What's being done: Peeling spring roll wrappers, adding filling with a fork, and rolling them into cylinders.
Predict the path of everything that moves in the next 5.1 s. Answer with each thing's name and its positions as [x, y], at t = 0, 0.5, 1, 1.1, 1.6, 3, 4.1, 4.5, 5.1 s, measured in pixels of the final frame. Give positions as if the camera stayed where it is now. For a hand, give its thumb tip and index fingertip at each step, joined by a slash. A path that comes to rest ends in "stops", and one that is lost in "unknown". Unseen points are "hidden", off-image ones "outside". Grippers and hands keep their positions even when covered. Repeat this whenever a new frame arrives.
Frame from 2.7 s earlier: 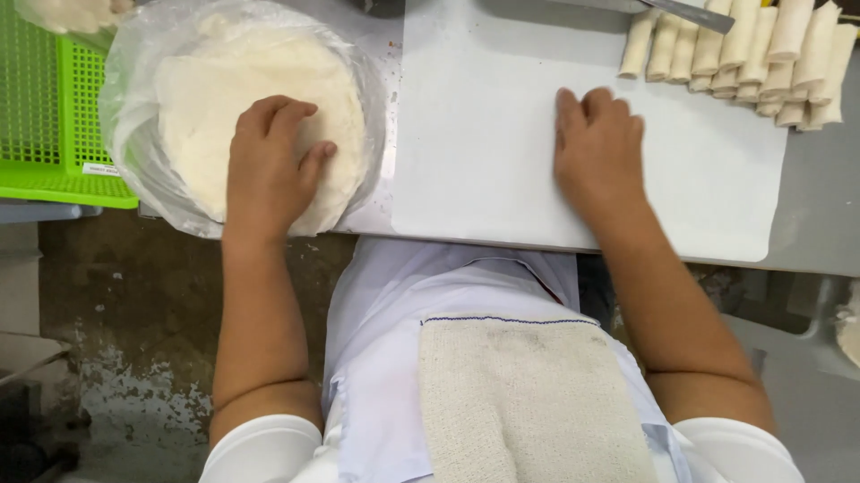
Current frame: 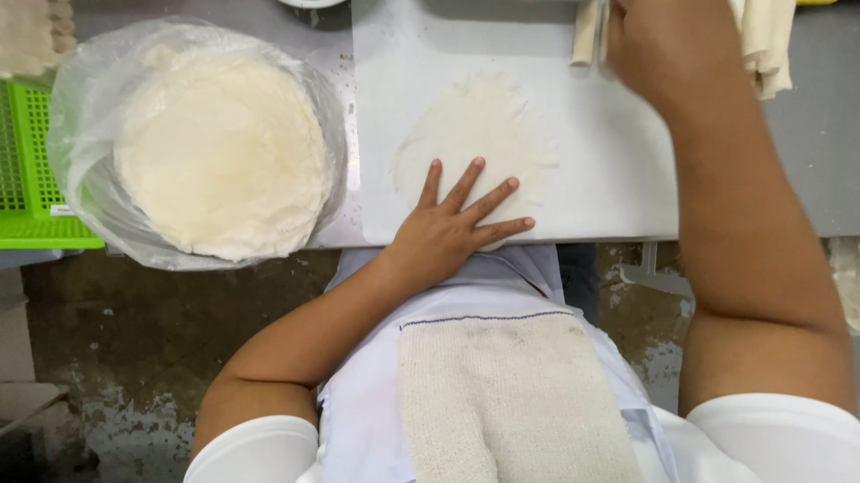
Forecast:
thin spring roll wrapper: [476, 158] [475, 159] [474, 162] [469, 166] [474, 158] [485, 150] [469, 139] [459, 138] [478, 141]
metal fork: [603, 30] [592, 23] [579, 15] [550, 102] [516, 217] [626, 40] stops
portion of orange filling: hidden hidden [515, 16] [491, 93] [472, 206] [478, 195] [468, 168] [458, 169] hidden
left hand: [474, 221]/[531, 222] [469, 251]/[493, 192] [469, 245]/[461, 210] [454, 231]/[451, 231] [444, 216]/[459, 230] [458, 166]/[467, 138] [434, 164]/[433, 153] [433, 166]/[422, 154] [444, 176]/[416, 149]

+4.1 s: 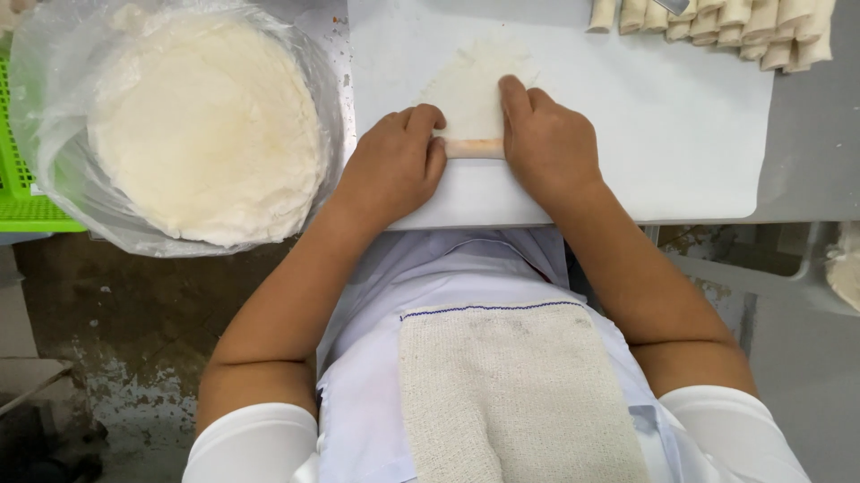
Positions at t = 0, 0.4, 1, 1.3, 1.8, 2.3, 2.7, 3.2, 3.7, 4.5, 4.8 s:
thin spring roll wrapper: [477, 114] [467, 114] [488, 118] [496, 112] [481, 101] [483, 102] [485, 96] [470, 157] stops
left hand: [439, 142]/[438, 130] [438, 144]/[425, 130] [450, 156]/[420, 126] [468, 167]/[471, 162] [470, 166]/[483, 143] [472, 128]/[474, 127] [462, 128]/[476, 110] [465, 198]/[466, 182] [461, 198]/[461, 184] stops
right hand: [514, 111]/[509, 85] [501, 121]/[489, 104] [481, 173]/[458, 145] [522, 185]/[501, 151] [486, 171]/[480, 155] [493, 132]/[495, 129] [493, 90]/[468, 84] outside [537, 25]/[438, 12] [547, 143]/[485, 112] [557, 161]/[502, 124]

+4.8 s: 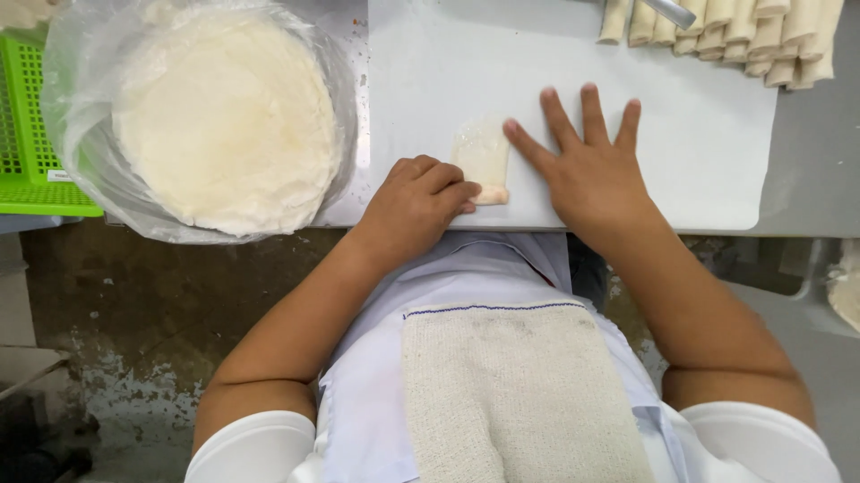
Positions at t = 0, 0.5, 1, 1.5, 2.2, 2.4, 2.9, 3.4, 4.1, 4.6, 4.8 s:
thin spring roll wrapper: [481, 164] [484, 159] [485, 157] [483, 151] [492, 129] [491, 116] [489, 97] outside hidden hidden hidden
left hand: [474, 199]/[474, 191] [467, 174]/[464, 173] [472, 176]/[463, 162] [466, 132]/[459, 139] [486, 111]/[473, 115] [485, 94]/[472, 100] [477, 85]/[476, 85] [431, 139]/[439, 131] [294, 153]/[254, 120] [305, 197]/[288, 186] [271, 184]/[271, 180]
right hand: [566, 167]/[513, 129] [486, 183]/[490, 180] [486, 176]/[494, 169] [497, 143]/[499, 151] [505, 103]/[501, 105] [512, 76]/[510, 83] [501, 88]/[494, 86] outside [626, 10]/[618, 14] [372, 180]/[337, 168] [380, 175]/[340, 163]

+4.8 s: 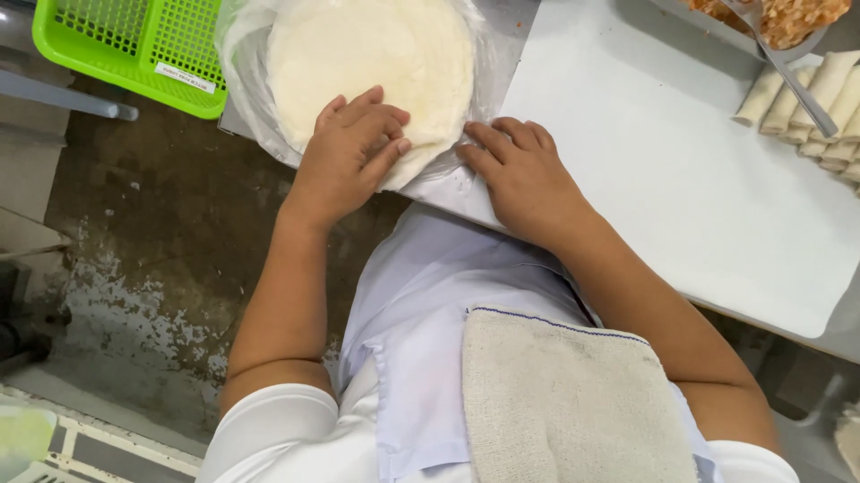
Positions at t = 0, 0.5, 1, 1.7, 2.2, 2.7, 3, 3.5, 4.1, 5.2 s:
thin stack of round wrappers: [372, 74] [372, 74] [388, 80] [375, 83] [401, 97] [449, 90] [508, 85] [690, 146] [623, 167] [638, 167]
left hand: [403, 142]/[403, 138] [307, 95]/[295, 76] [281, 89]/[302, 61] [335, 123]/[308, 77] [348, 115]/[322, 108] [312, 110]/[312, 59] [302, 98]/[292, 52] [290, 85]/[282, 44] [544, 187]/[541, 154] [558, 212]/[580, 134]
right hand: [495, 170]/[462, 147] [432, 148]/[425, 125] [335, 179]/[351, 106] [393, 91]/[402, 90] [367, 87]/[398, 84] [490, 79]/[499, 71] [551, 141]/[557, 119] [750, 205]/[787, 137] [569, 224]/[583, 184] [601, 202]/[587, 204]

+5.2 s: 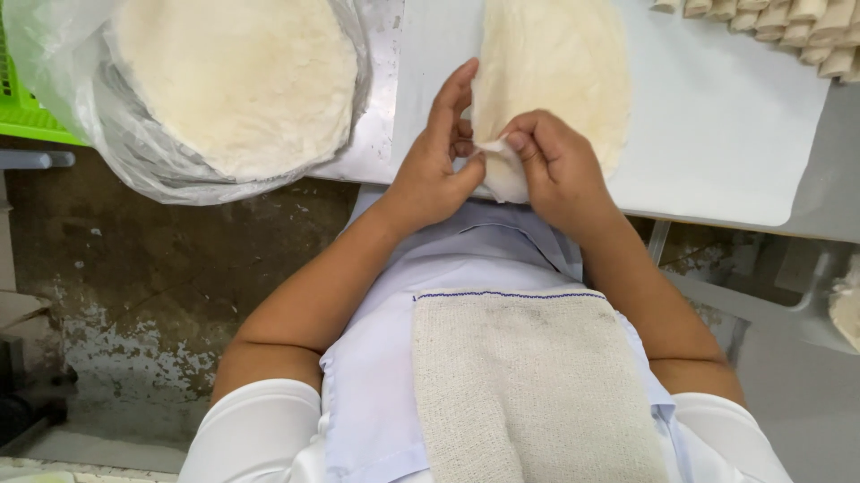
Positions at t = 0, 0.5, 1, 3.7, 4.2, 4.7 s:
thin stack of round wrappers: [554, 87] [544, 81] [523, 122] [249, 53] stops
thin spring roll wrapper: hidden hidden [519, 78] [514, 98] [515, 96] [512, 108]
left hand: [479, 159]/[474, 67] [478, 134]/[472, 94] [478, 100]/[466, 61] [516, 209]/[572, 174] [517, 209]/[575, 172] [520, 215]/[558, 167]
right hand: [517, 136]/[506, 142] [510, 120]/[499, 105] [505, 80]/[529, 39] unknown

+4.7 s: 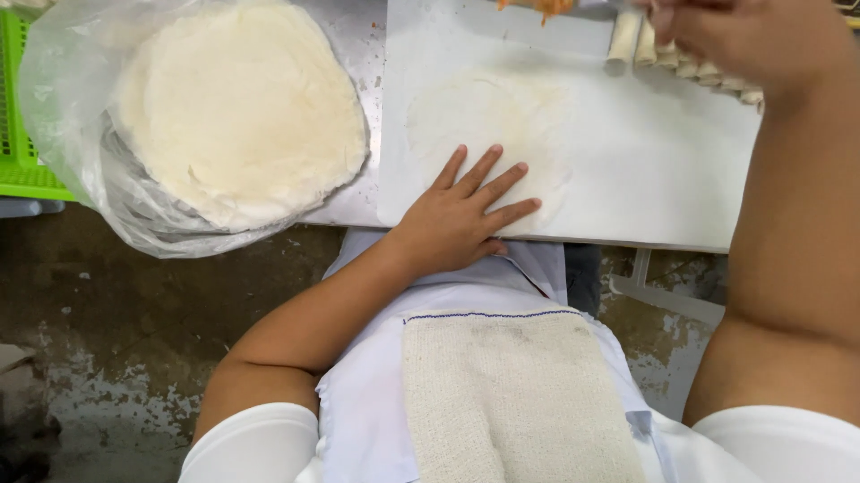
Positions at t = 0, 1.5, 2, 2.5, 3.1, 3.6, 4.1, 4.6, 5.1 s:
thin spring roll wrapper: [489, 148] [487, 141] [487, 141] [485, 138] [486, 118] [488, 128] [488, 117] [481, 107] [504, 107]
portion of orange filling: hidden [500, 188] [500, 188] [500, 188] [498, 184] [496, 180] [490, 159] [473, 145] hidden
left hand: [503, 246]/[534, 201] [470, 220]/[479, 222] [491, 230]/[492, 223] [502, 223]/[505, 201] [493, 177]/[499, 154] [484, 179]/[478, 178] [454, 151]/[457, 150] [452, 135]/[452, 142] [468, 149]/[466, 147]

